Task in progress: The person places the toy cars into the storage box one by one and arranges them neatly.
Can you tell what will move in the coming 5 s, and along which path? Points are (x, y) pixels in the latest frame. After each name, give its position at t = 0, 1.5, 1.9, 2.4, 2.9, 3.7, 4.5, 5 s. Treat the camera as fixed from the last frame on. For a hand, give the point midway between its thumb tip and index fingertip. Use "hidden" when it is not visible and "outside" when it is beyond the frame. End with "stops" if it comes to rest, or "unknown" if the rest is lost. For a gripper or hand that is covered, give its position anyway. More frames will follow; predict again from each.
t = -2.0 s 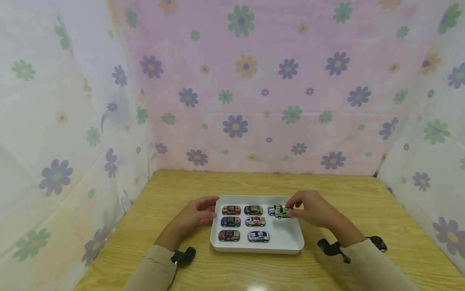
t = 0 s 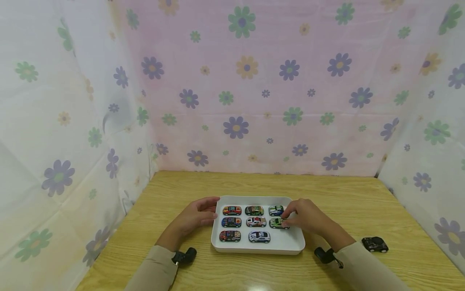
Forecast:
black toy car: (375, 244) (375, 244) (375, 244) (375, 244) (375, 244) (375, 243) (358, 241) (344, 229)
right hand: (277, 222) (283, 216) (301, 217) (328, 219) (358, 228) (370, 240) (352, 239) (338, 228)

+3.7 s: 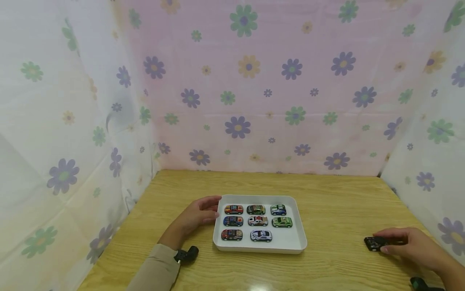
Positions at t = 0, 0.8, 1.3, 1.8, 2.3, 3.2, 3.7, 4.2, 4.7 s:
black toy car: (377, 243) (360, 241) (345, 229) (335, 224) (324, 218) (298, 217) (294, 219) (289, 227) (288, 232)
right hand: (372, 240) (354, 238) (340, 227) (331, 223) (320, 217) (294, 215) (289, 218) (284, 225) (283, 230)

